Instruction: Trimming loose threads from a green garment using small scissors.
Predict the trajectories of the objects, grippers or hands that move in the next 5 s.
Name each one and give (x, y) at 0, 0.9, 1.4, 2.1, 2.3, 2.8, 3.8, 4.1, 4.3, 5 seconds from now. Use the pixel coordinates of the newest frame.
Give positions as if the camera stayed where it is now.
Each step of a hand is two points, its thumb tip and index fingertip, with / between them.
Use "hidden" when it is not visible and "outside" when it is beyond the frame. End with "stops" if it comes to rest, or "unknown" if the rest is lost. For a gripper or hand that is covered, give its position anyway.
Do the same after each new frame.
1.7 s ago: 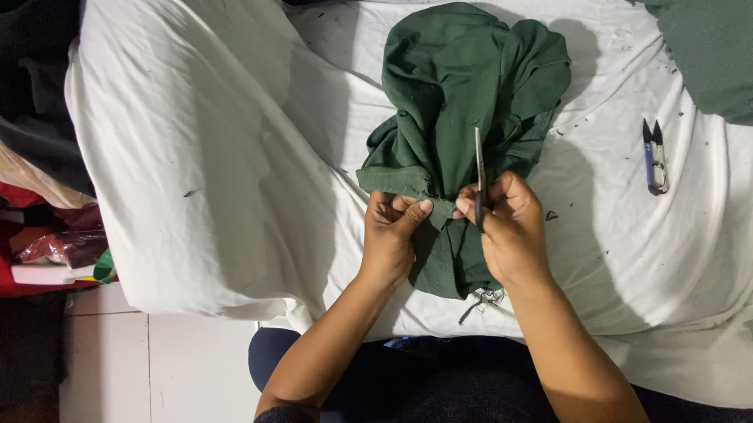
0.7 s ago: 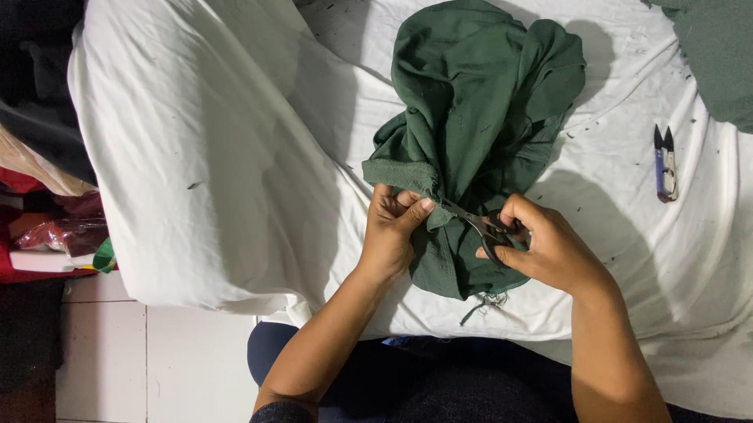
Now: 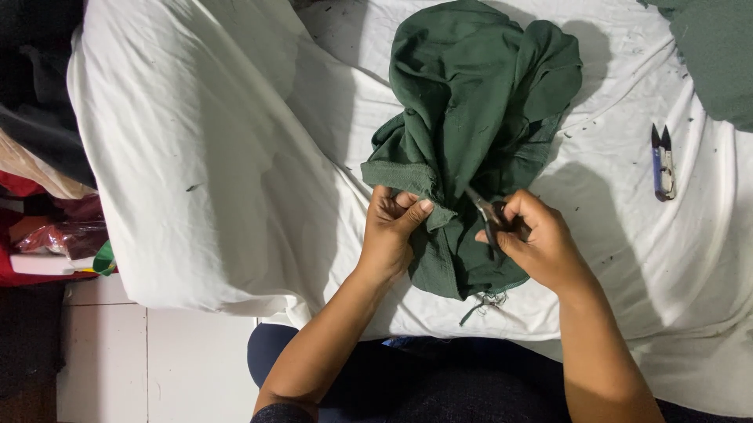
black-handled scissors: (488, 215) (481, 205) (497, 205) (456, 228) (457, 227) (451, 226) (457, 226) (466, 219) (468, 222) (459, 234)
left hand: (428, 200)/(403, 197) (450, 223)/(427, 188) (426, 198)/(420, 190) (419, 196)/(414, 192) (416, 199)/(412, 196) (420, 205)/(415, 200) (423, 209)/(420, 205) (425, 209)/(421, 204) (428, 207)/(421, 200) (426, 210)/(412, 202)
right hand: (477, 232)/(499, 231) (452, 214)/(475, 212) (463, 211)/(473, 199) (456, 249)/(482, 236) (459, 250)/(483, 237) (454, 254)/(478, 241) (461, 253)/(485, 238) (465, 243)/(487, 233) (467, 249)/(491, 235) (459, 249)/(493, 246)

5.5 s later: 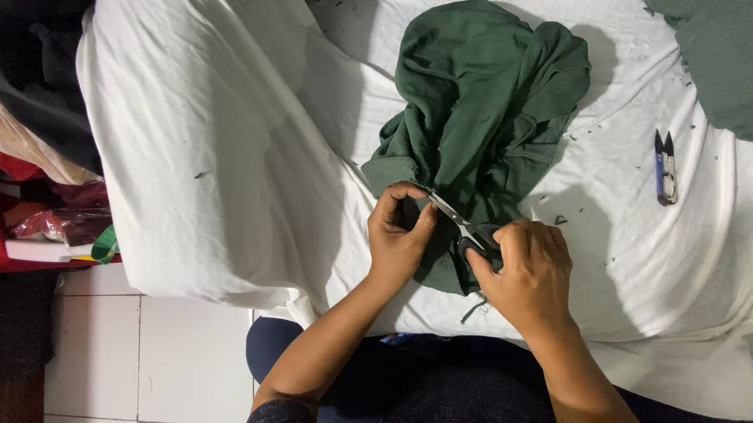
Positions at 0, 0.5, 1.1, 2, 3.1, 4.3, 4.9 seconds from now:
black-handled scissors: (467, 230) (475, 223) (479, 211) (500, 190) (494, 191) (469, 119) (541, 154)
left hand: (433, 206)/(421, 198) (437, 205)/(421, 195) (435, 197)/(419, 184) (468, 221)/(422, 169) (425, 203)/(392, 167) (433, 210)/(398, 162) (430, 208)/(392, 159)
right hand: (466, 240)/(501, 240) (477, 240)/(506, 239) (456, 230)/(487, 233) (469, 204)/(502, 208) (483, 184)/(511, 195) (471, 135)/(491, 128) (526, 142)/(554, 159)

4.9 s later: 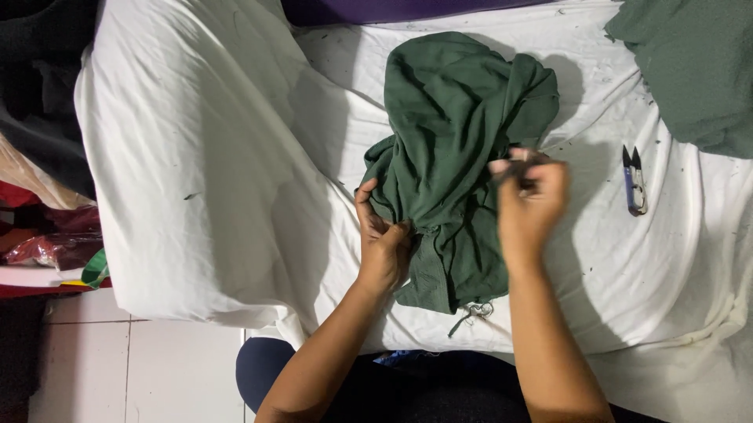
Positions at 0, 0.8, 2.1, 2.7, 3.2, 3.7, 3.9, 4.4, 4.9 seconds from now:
black-handled scissors: (512, 170) (467, 198) (426, 235) (468, 219) (468, 208) (477, 221) (449, 226) (476, 217) (457, 223)
left hand: (410, 223)/(372, 178) (413, 226)/(377, 183) (405, 210)/(387, 198) (414, 217)/(390, 191) (414, 217)/(387, 198) (413, 217)/(386, 197) (415, 220)/(387, 199) (408, 219)/(388, 198) (408, 219)/(380, 194)
right hand: (497, 159)/(524, 174) (446, 195)/(477, 201) (423, 223)/(440, 244) (444, 214)/(467, 220) (441, 213)/(469, 220) (448, 216)/(478, 226) (433, 221)/(459, 230) (449, 213)/(474, 222) (439, 219)/(463, 228)

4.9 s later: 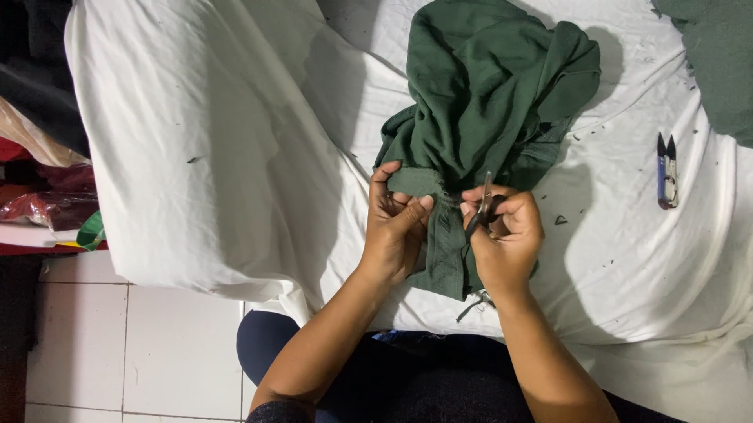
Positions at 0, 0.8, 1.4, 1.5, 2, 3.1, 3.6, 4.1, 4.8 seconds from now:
black-handled scissors: (482, 208) (484, 215) (487, 224) (523, 216) (489, 233) (466, 242) (465, 234) (474, 210) (554, 203)
left hand: (427, 200)/(397, 170) (438, 211)/(399, 169) (439, 210)/(398, 172) (437, 209)/(396, 172) (448, 213)/(439, 195) (423, 197)/(421, 200) (428, 200)/(424, 202) (449, 228)/(445, 220) (422, 203)/(432, 183)
right hand: (462, 202)/(489, 213) (463, 199)/(487, 216) (464, 204)/(489, 224) (492, 199)/(520, 214) (457, 223)/(494, 232) (457, 260)/(474, 266) (454, 248)/(472, 256) (454, 232)/(482, 232) (527, 187)/(556, 207)

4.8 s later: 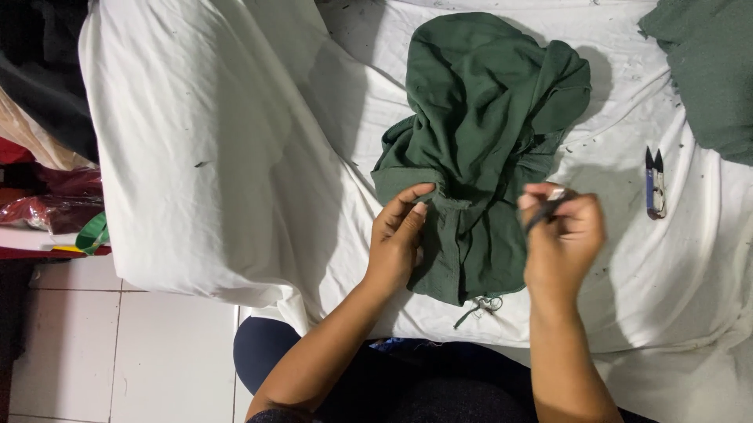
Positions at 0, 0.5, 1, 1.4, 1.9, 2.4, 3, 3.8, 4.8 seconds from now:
black-handled scissors: (547, 208) (464, 200) (465, 201) (435, 219) (479, 209) (468, 211) (489, 204) (450, 203) (582, 180)
left hand: (420, 207)/(430, 188) (432, 209)/(417, 196) (427, 203)/(402, 198) (422, 200)/(408, 194) (423, 201)/(409, 187) (426, 207)/(406, 191) (427, 203)/(396, 176) (428, 210)/(415, 195) (417, 198)/(388, 165)
right hand: (522, 193)/(549, 212) (450, 206)/(478, 210) (442, 208)/(473, 214) (440, 209)/(452, 228) (450, 211)/(481, 220) (444, 210)/(474, 218) (461, 202)/(487, 209) (440, 201)/(467, 213) (564, 173)/(577, 195)

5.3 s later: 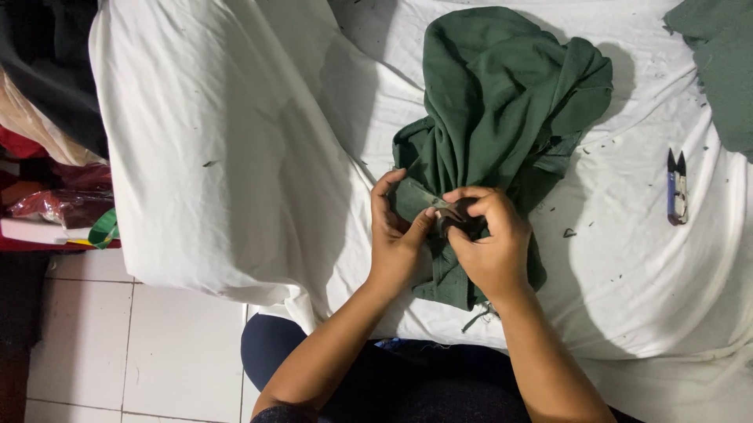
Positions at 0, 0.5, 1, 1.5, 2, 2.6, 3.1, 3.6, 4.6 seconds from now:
dark green garment: (495, 142) (494, 144) (500, 145) (501, 144) (498, 144) (497, 146) (506, 152) (502, 160) (510, 162)
black-handled scissors: (451, 211) (470, 209) (475, 218) (506, 210) (580, 209) (465, 140) (610, 198) (558, 193) (476, 271)
left hand: (425, 208)/(393, 173) (428, 203)/(389, 171) (441, 215)/(425, 194) (450, 219)/(433, 196) (446, 220)/(416, 180) (459, 235)/(437, 203) (468, 239)/(448, 221) (469, 240)/(436, 221) (457, 233)/(432, 217)
right hand: (446, 210)/(468, 219) (456, 215)/(486, 217) (455, 225)/(486, 231) (476, 211)/(511, 221) (568, 202)/(584, 222) (460, 160)/(481, 160) (582, 197)/(601, 207) (545, 205)/(569, 208) (465, 267)/(493, 277)

